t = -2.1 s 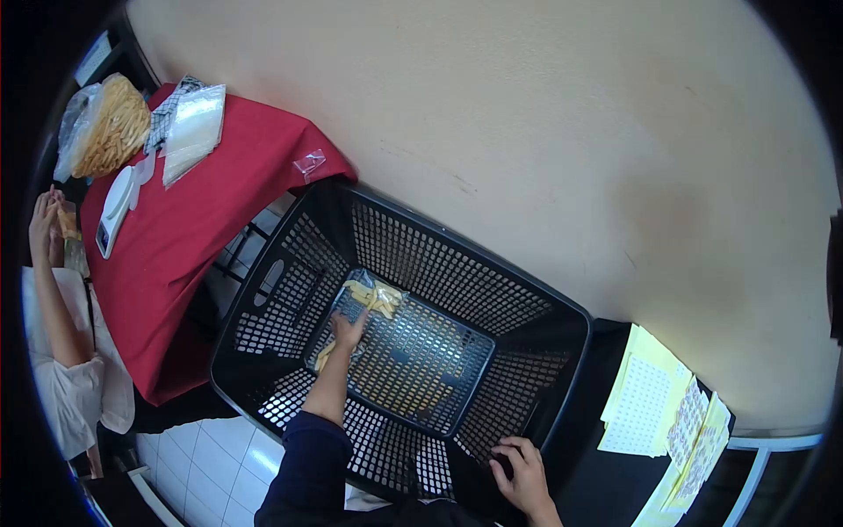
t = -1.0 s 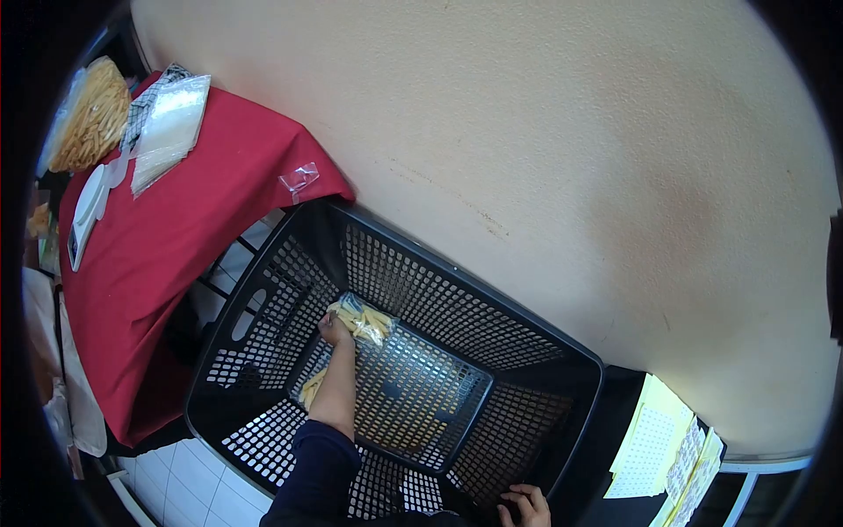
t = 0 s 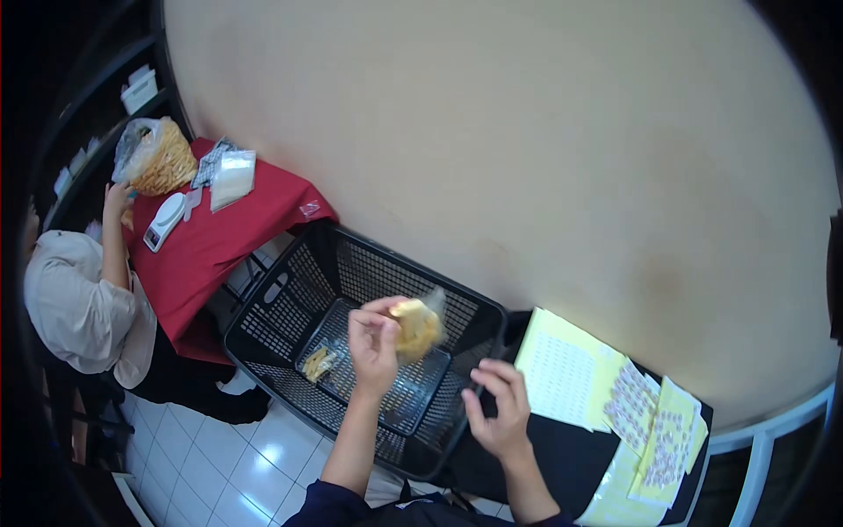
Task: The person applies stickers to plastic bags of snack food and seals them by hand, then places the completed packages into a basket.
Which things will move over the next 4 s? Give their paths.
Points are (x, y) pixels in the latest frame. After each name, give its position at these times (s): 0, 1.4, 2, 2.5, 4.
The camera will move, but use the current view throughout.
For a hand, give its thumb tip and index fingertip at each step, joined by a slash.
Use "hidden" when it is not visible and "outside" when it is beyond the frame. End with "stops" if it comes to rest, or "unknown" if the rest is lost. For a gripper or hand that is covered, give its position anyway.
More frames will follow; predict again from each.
clear plastic bag of yellow snack sticks: (416, 328) (616, 513) (610, 509) (625, 494) (576, 489)
right hand: (466, 391)/(477, 373) (639, 509)/(657, 491) (672, 486)/(671, 487) outside (607, 477)/(591, 468)

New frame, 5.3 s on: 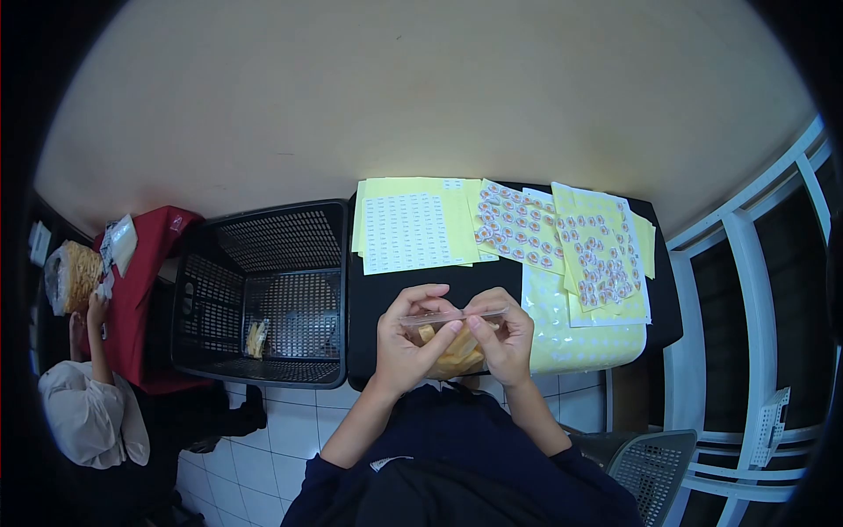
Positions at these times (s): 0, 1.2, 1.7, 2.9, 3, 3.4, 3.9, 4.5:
clear plastic bag of yellow snack sticks: (452, 344) (449, 341) (453, 339) (460, 327) (461, 322) (453, 319) (448, 325) (451, 314)
left hand: (456, 326)/(444, 288) (453, 326)/(426, 288) unknown
right hand: (467, 320)/(468, 314) (473, 318)/(473, 312) (483, 315)/(483, 309) (506, 308)/(502, 303) (503, 313)/(508, 300) (464, 319)/(470, 314) (467, 310)/(470, 308) (469, 301)/(473, 299)

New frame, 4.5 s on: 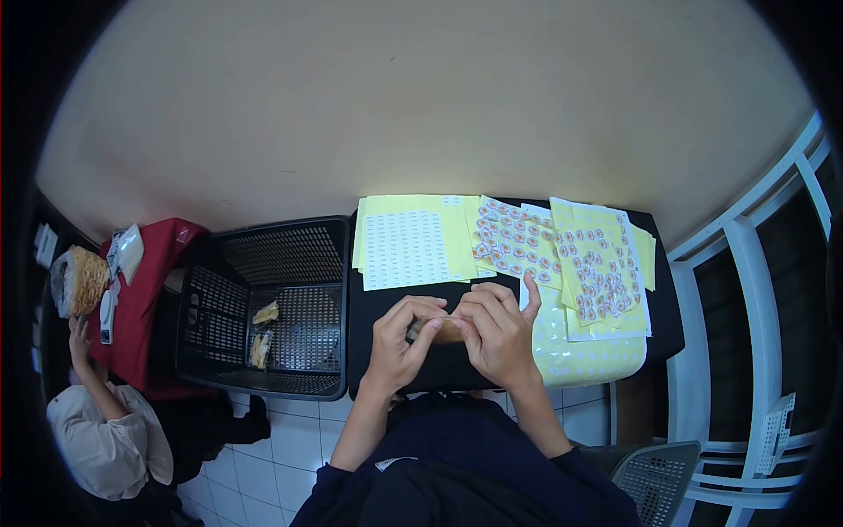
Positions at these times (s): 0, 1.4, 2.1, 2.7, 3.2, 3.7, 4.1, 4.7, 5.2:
clear plastic bag of yellow snack sticks: (448, 329) (467, 344) stops
small round sticker: hidden hidden (502, 257) (512, 265) (561, 264) (531, 303) (484, 291) (471, 299) (477, 300)
left hand: (439, 319)/(438, 316) (492, 260)/(498, 248) (493, 254)/(495, 247) (492, 258)/(496, 250) (507, 248)/(512, 234) (514, 301)/(517, 308) (471, 301)/(470, 304) (443, 310)/(448, 285) (445, 306)/(445, 304)
right hand: (459, 317)/(463, 316) (513, 270)/(512, 258) (508, 262)/(508, 261) (514, 267)/(514, 265) (563, 257)/(554, 254) (531, 296)/(530, 295) (505, 298)/(483, 283) (479, 300)/(471, 301) (483, 303)/(486, 307)

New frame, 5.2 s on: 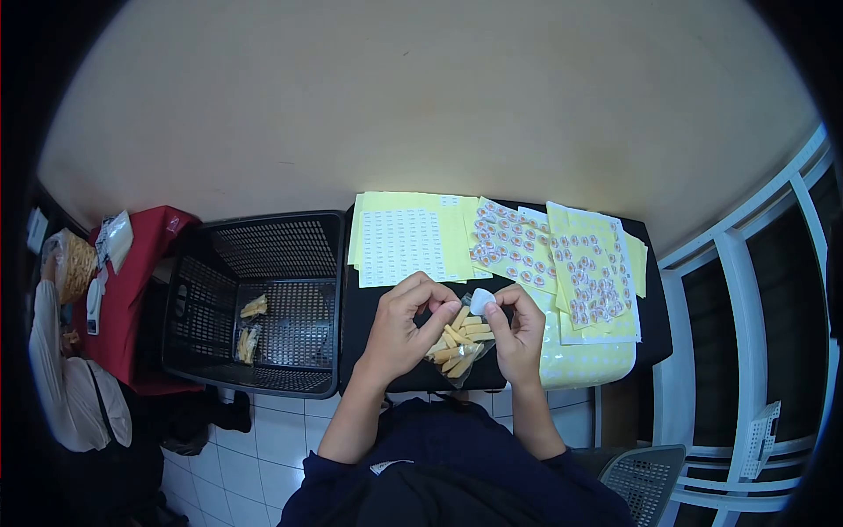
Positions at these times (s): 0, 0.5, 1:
small round sticker: (482, 302) (488, 304) (504, 331)
left hand: (451, 307)/(451, 306) (390, 297)/(381, 298) (458, 356)/(436, 313)
right hand: (488, 305)/(491, 310) (497, 305)/(493, 310) (510, 334)/(511, 330)

